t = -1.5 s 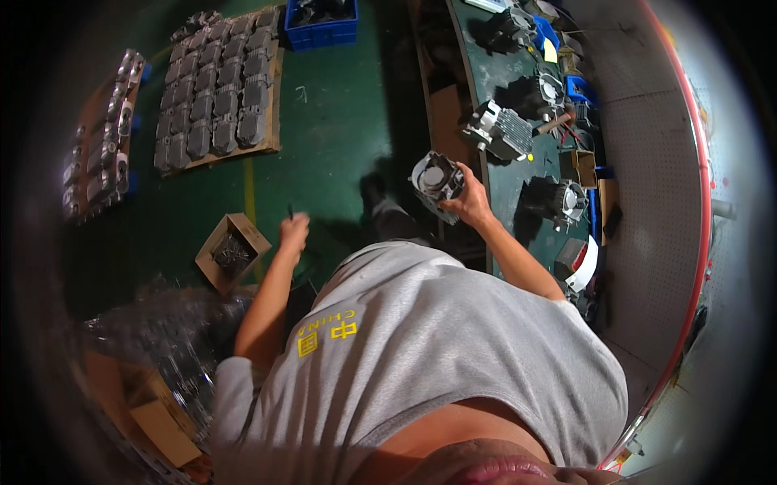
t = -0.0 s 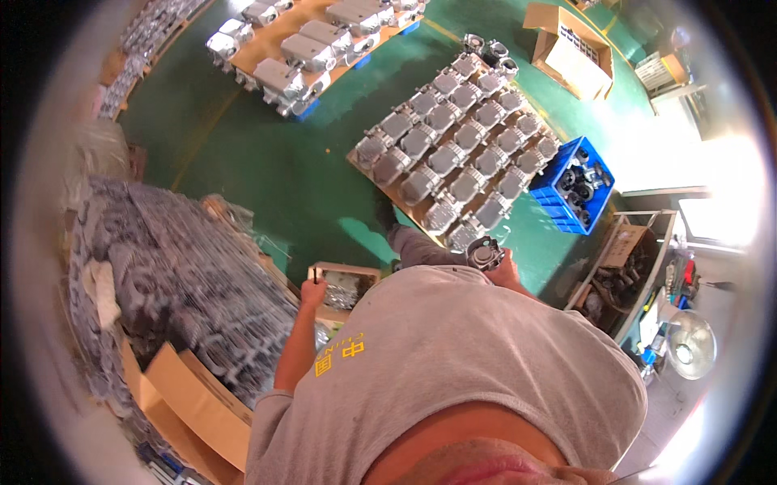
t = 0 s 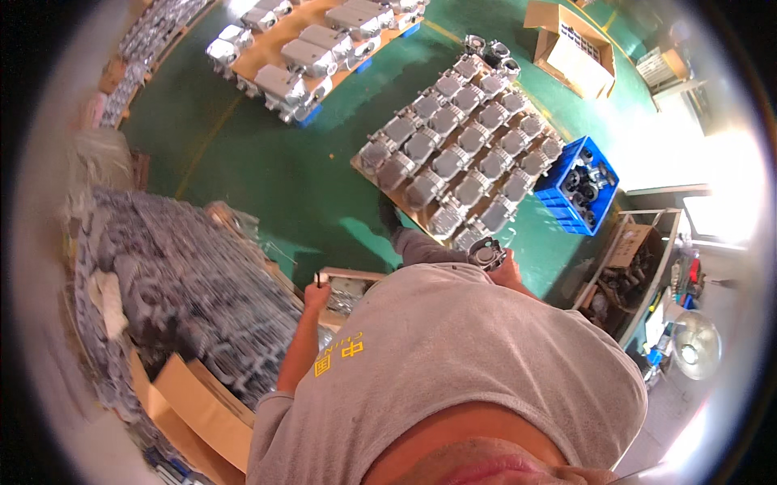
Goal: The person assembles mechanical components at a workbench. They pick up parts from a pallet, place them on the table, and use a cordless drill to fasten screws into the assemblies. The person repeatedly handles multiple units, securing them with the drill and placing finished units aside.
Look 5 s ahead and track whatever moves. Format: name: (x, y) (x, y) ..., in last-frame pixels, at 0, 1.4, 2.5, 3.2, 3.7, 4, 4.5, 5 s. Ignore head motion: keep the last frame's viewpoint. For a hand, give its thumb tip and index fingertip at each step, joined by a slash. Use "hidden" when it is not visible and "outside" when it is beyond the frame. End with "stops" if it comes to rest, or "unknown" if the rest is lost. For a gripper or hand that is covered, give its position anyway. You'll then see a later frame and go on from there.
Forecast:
finned metal housing with round cover: (487, 253) (373, 135) (475, 42) (486, 18) (493, 34) (485, 41) stops
thin hand tool with red handle: (318, 279) (249, 98) (346, 7) outside outside outside outside outside
left hand: (325, 284)/(323, 288) (251, 103)/(249, 107) (346, 9)/(341, 13) outside outside outside outside outside
right hand: (483, 272)/(504, 249) (363, 145)/(397, 150) (465, 47)/(489, 59) (481, 23)/(497, 29) (486, 37)/(500, 41) (482, 45)/(489, 48) (483, 44)/(487, 42) (479, 65)/(479, 71)

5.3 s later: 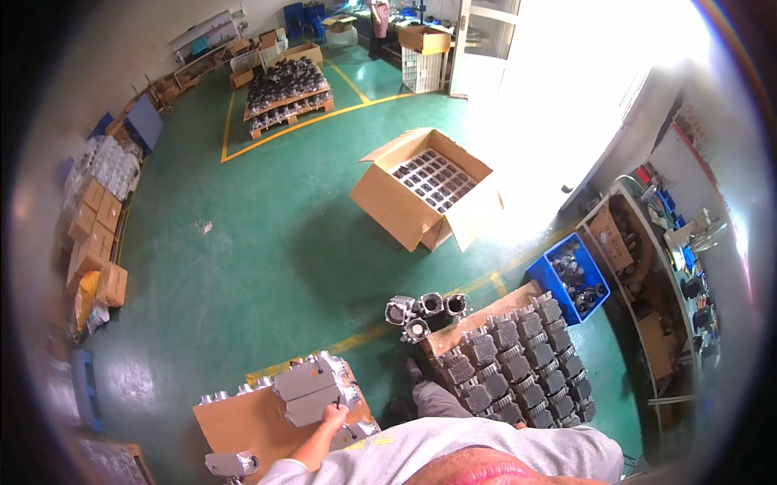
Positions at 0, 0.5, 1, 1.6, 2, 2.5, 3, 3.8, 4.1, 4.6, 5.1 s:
thin hand tool with red handle: (338, 404) (344, 438) (402, 430) (468, 413) (495, 444) (519, 484) (553, 457) (592, 415) (624, 393) (667, 354) (680, 338)
left hand: (346, 410)/(348, 415) (349, 446)/(344, 448) (399, 459)/(390, 457) (463, 424)/(458, 422) (489, 451)/(483, 449) outside/(510, 484) (530, 476)/(525, 470) (593, 420)/(587, 418) (625, 397)/(619, 395) (667, 360)/(665, 356) (681, 342)/(678, 338)
right hand: (500, 432)/(505, 428) (488, 418)/(486, 415) outside outside outside outside outside (611, 484)/(608, 484) (627, 463)/(624, 465) (680, 374)/(684, 373) (683, 359)/(688, 359)

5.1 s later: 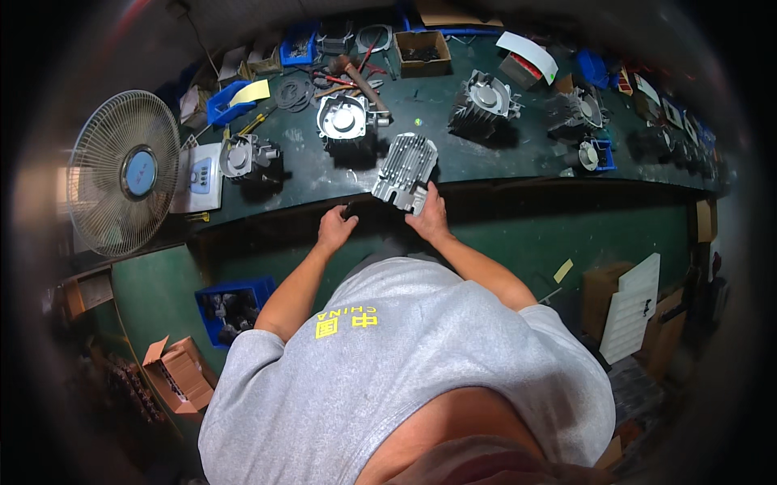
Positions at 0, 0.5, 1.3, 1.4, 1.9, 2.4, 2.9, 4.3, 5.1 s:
open finned metal housing: (406, 171) (421, 154) (424, 137) stops
thin hand tool with red handle: (348, 211) (366, 190) (370, 190) (371, 190) (367, 198) (366, 201) (368, 197) (368, 171) (364, 190)
small dark screw: hidden (414, 93) (414, 93) (414, 93) (414, 93) (414, 93) (414, 93) (414, 93) (442, 102)
left hand: (357, 218)/(349, 210) (380, 198)/(373, 196) (379, 202)/(375, 198) (379, 203)/(375, 199) (374, 209)/(373, 206) (371, 214)/(368, 215) (373, 209)/(369, 213) (367, 184)/(371, 178) (361, 208)/(361, 204)
right hand: (409, 213)/(431, 178) (441, 149)/(441, 155) (447, 121)/(441, 142) (447, 122)/(441, 142) (451, 118)/(444, 139) (457, 136)/(450, 139) (454, 143)/(449, 142) (432, 90)/(433, 83) (407, 86)/(405, 84)

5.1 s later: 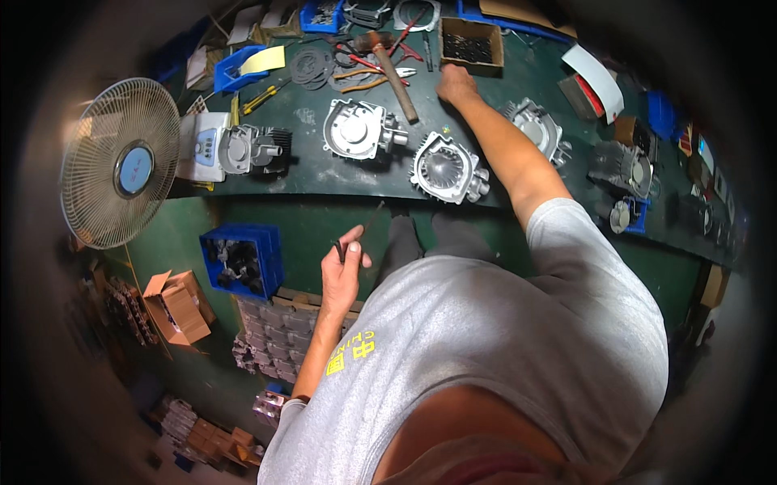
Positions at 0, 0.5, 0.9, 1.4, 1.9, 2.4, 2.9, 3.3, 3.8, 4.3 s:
thin hand tool with red handle: (362, 228) (367, 209) (319, 166) (327, 172) stops
teal cordless drill: hidden hidden hidden (673, 215) (661, 185) (651, 182) (662, 194) (666, 223) (520, 242) (375, 285)
small dark screw: (479, 124) (502, 156) (492, 195) (615, 245) hidden hidden hidden hidden hidden (491, 178)
left hand: (356, 242)/(359, 229) (357, 222)/(363, 207) (326, 189)/(319, 166) (360, 214)/(359, 202) (401, 279)/(396, 275) (429, 293)/(425, 292) (439, 268)/(434, 267) (563, 265)/(585, 225) (479, 225)/(486, 166) (386, 272)/(368, 251)
right hand: (445, 81)/(445, 76) (499, 155)/(494, 147) (494, 200)/(492, 194) (609, 242)/(610, 238) (644, 178)/(652, 185) (641, 174)/(649, 179) (673, 189)/(679, 202) (692, 211)/(705, 217) (532, 188)/(553, 153) (492, 180)/(479, 172)

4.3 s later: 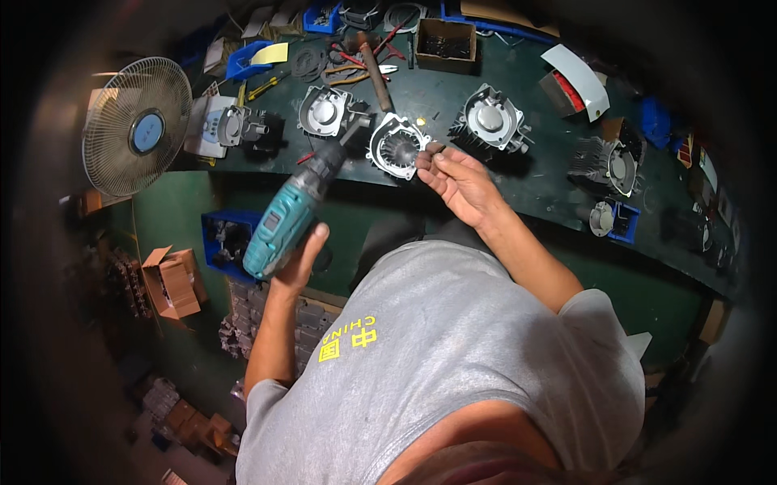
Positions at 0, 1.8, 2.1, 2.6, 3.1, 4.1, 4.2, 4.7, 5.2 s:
teal cordless drill: (289, 216) (286, 170) (301, 162) (330, 111) (377, 83) (374, 88) (373, 88) (369, 88) (330, 92)
small dark screw: (435, 150) (382, 149) (380, 150) hidden hidden hidden hidden hidden hidden
left hand: (324, 228)/(312, 209) (301, 204)/(297, 190) (313, 197)/(310, 180) (331, 153)/(332, 135) (365, 125)/(365, 106) (351, 122)/(364, 99) (353, 130)/(364, 115) (349, 120)/(361, 104) (330, 134)/(343, 110)
right hand: (439, 154)/(428, 148) (398, 137)/(391, 135) (397, 137)/(395, 135) (424, 155)/(431, 143) (424, 155)/(423, 129) (419, 151)/(423, 131) (421, 151)/(424, 131) (424, 154)/(425, 131) (417, 146)/(424, 114)

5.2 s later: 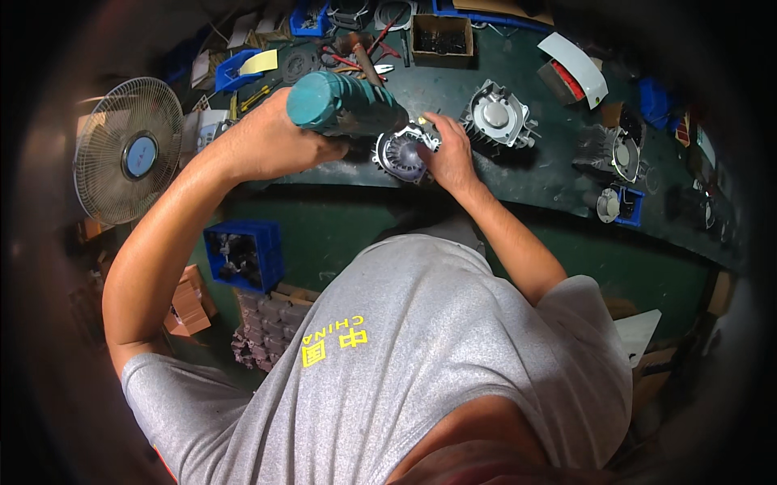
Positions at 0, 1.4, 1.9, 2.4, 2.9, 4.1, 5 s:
open finned metal housing: (407, 153) (451, 186) (583, 296) (626, 311) (665, 272) (676, 187) (678, 193)
teal cordless drill: (340, 105) (364, 220) (503, 221) (534, 172) (572, 184) stops
thin gray ring gasket: hidden (653, 179) (653, 179) (653, 179) (653, 179) (675, 163) (678, 192)
left hand: (340, 148)/(350, 120) (356, 242)/(367, 227) (490, 227)/(478, 212) (505, 176)/(511, 154) (655, 196)/(654, 185) (670, 167)/(667, 162) (674, 182)/(671, 180)
right hand: (422, 147)/(428, 114) (465, 205)/(480, 181) (582, 311)/(585, 307) (624, 325)/(624, 322) (664, 290)/(665, 286) (683, 200)/(677, 182) (684, 197)/(680, 177)

